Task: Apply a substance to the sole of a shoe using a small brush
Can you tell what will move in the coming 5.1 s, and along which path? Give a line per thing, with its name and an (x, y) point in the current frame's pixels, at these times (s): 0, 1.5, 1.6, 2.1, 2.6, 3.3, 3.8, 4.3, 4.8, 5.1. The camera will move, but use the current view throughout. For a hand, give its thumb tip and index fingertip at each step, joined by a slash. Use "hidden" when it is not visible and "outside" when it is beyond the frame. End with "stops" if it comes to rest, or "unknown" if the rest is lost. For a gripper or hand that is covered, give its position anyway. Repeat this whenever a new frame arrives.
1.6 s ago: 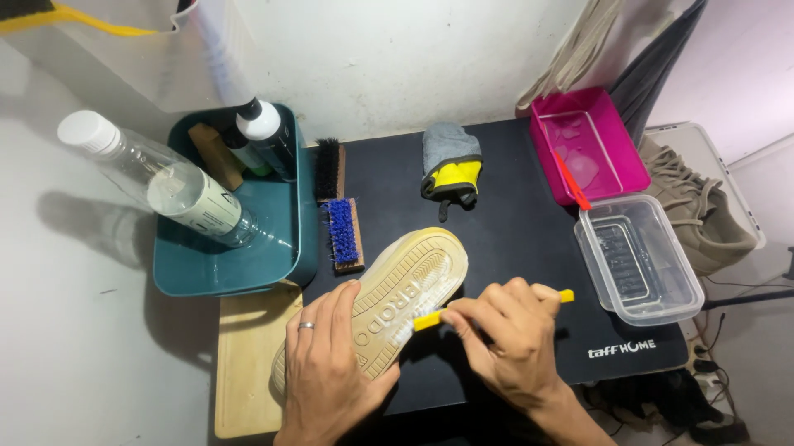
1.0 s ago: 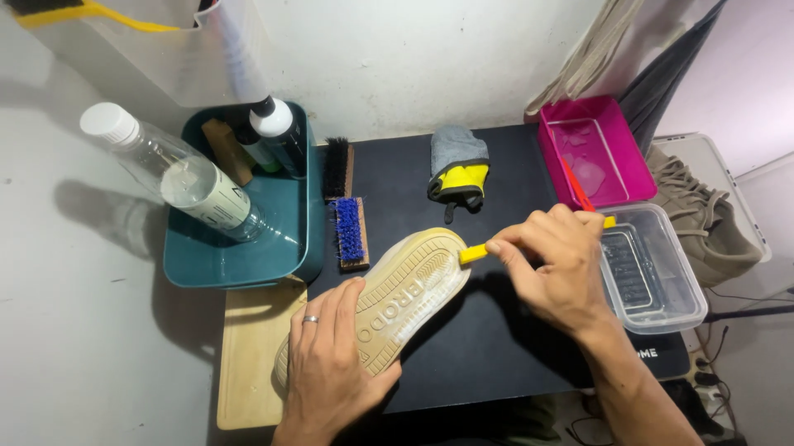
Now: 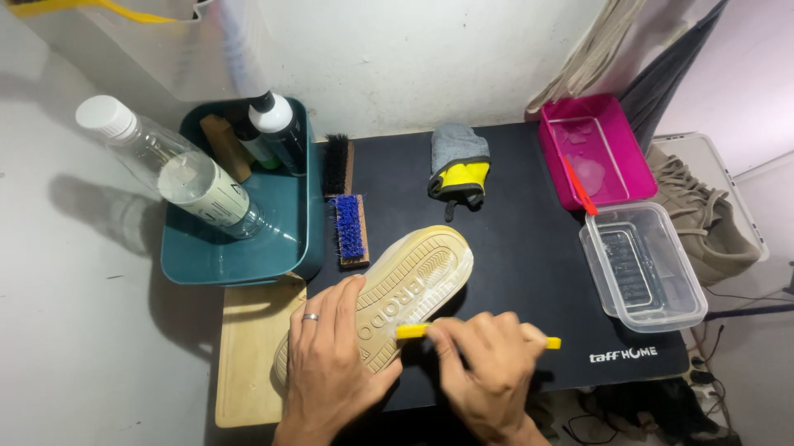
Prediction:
small yellow long-handled brush: (422, 330) (481, 266) (463, 293) (464, 283) (435, 317) (432, 323) (455, 301) (459, 286) (467, 270) (460, 274)
right hand: (432, 324)/(436, 329) (490, 256)/(497, 267) (468, 280)/(477, 283) (467, 271)/(476, 274) (447, 307)/(455, 315) (442, 315)/(448, 320) (465, 293)/(469, 301) (467, 278)/(478, 286) (476, 259)/(477, 261) (468, 261)/(466, 256)

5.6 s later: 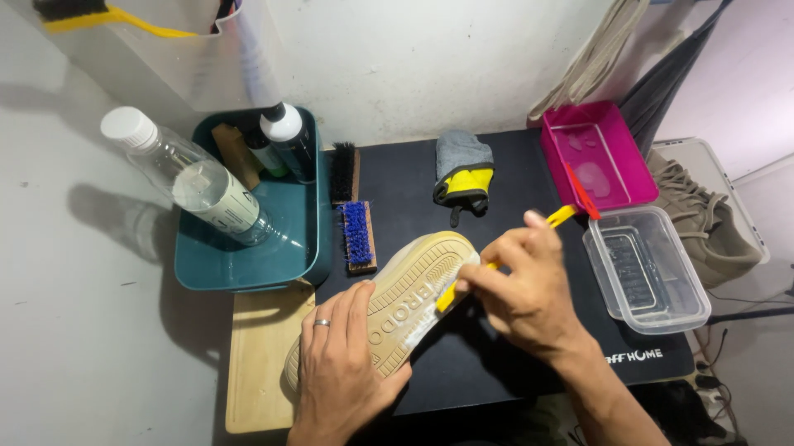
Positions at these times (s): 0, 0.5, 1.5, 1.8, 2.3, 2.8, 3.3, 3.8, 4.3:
sneaker with tan rubber sole: (397, 308) (397, 309) (414, 296) stops
small yellow long-handled brush: (455, 291) (438, 312) (438, 304) (427, 313) (421, 316) (428, 316) (430, 324) (440, 326) (467, 279)
left hand: (403, 353)/(368, 286) (403, 353)/(368, 286) (418, 353)/(371, 284) (419, 356)/(371, 290) (421, 348)/(372, 288) (421, 353)/(371, 288) (416, 351)/(372, 287) (416, 351)/(367, 285) (412, 357)/(366, 284)
right hand: (462, 278)/(462, 275) (450, 301)/(448, 292) (446, 295)/(454, 298) (435, 303)/(444, 306) (433, 306)/(442, 312) (438, 305)/(444, 309) (441, 312)/(451, 315) (447, 318)/(452, 316) (475, 271)/(482, 275)

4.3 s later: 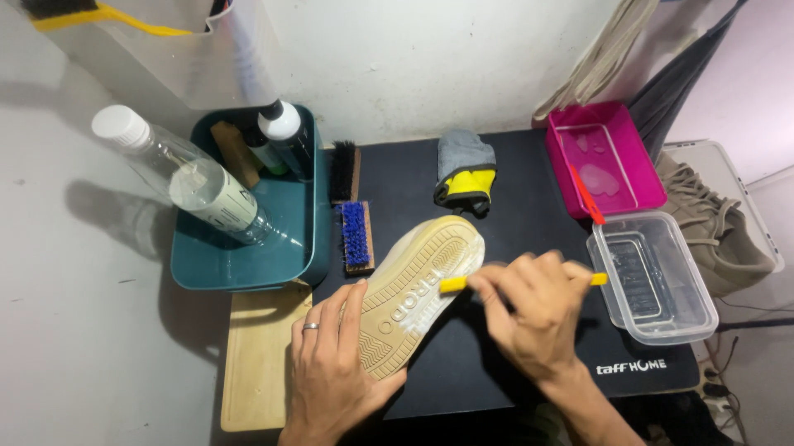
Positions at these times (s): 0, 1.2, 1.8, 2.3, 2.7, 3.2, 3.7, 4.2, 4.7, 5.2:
small yellow long-handled brush: (463, 284) (433, 299) (421, 321) (516, 247) (525, 294) (543, 246) (504, 236) (488, 247) (452, 271) (489, 250)
right hand: (470, 275)/(478, 280) (441, 293)/(450, 299) (429, 312)/(440, 313) (532, 264)/(528, 257) (521, 294)/(508, 270) (551, 232)/(508, 237) (492, 228)/(500, 227) (476, 242)/(484, 226) (436, 267)/(460, 234) (479, 240)/(554, 190)

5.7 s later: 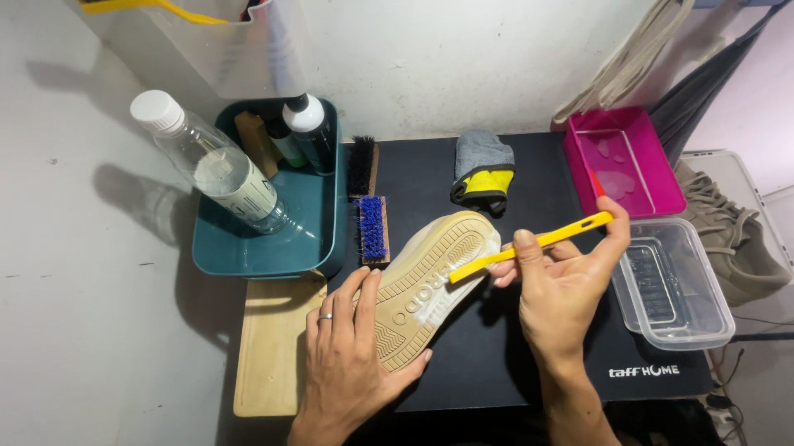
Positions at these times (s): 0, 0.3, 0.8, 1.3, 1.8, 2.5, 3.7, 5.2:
small yellow long-handled brush: (528, 245) (533, 252) (500, 303) (456, 306) (469, 303) (492, 279) (481, 292) (496, 282)
left hand: (430, 352)/(374, 274) (428, 347)/(374, 274) (430, 348)/(374, 274) (428, 350)/(385, 264) stops
right hand: (521, 230)/(591, 202) (526, 236)/(594, 222) (516, 300)/(547, 306) (496, 339)/(465, 298) (515, 336)/(480, 302) (525, 311)/(503, 284) (527, 323)/(492, 294) (532, 314)/(511, 285)

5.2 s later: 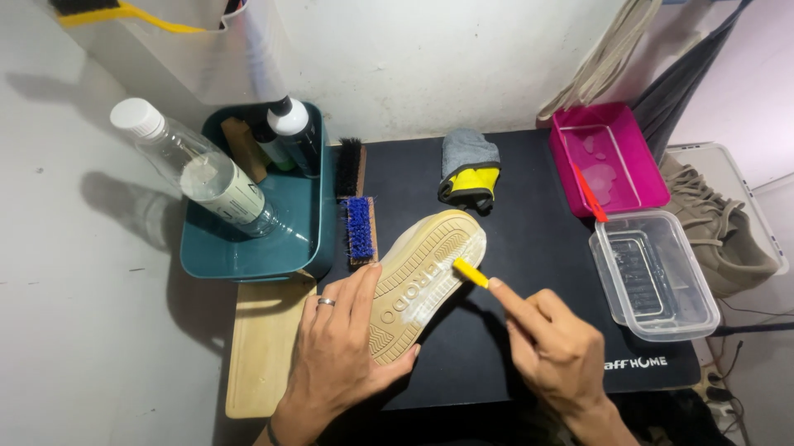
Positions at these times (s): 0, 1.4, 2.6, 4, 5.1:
small yellow long-handled brush: (481, 280) (456, 295) (455, 292) (452, 280) (498, 258)
right hand: (517, 311)/(495, 283) (495, 333)/(466, 296) (490, 325)/(465, 293) (489, 314)/(464, 278) (515, 274)/(504, 256)

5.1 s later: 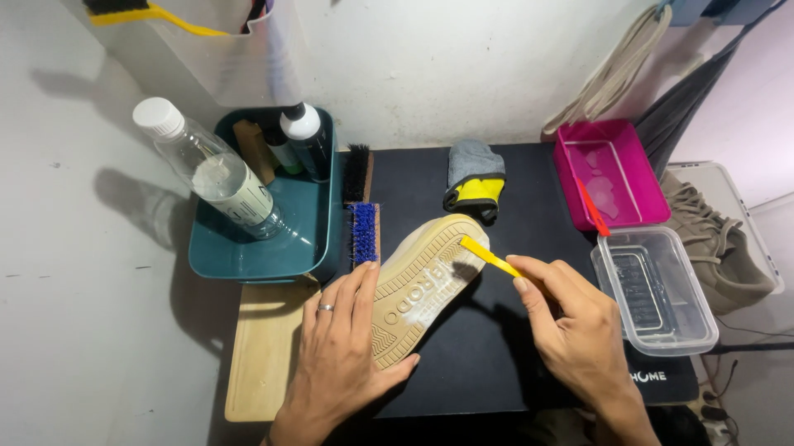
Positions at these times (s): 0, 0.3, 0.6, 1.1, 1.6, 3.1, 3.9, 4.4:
sneaker with tan rubber sole: (408, 292) (406, 297) (406, 296) (408, 299) (417, 292) (431, 295) stops
small yellow long-handled brush: (504, 265) (479, 260) (467, 272) (440, 296) (444, 299) (450, 301) (460, 287) (457, 288)
left hand: (417, 356)/(373, 266) (407, 350)/(366, 276) (395, 355)/(372, 264) (401, 356)/(375, 273) (413, 349)/(376, 271) (441, 364)/(387, 280) (446, 355)/(389, 283) (445, 355)/(388, 281)
right hand: (520, 282)/(509, 264) (492, 260)/(488, 256) (462, 266)/(485, 258) (443, 282)/(472, 279) (453, 289)/(468, 298) (458, 289)/(475, 306) (468, 276)/(484, 288) (462, 277)/(479, 286)

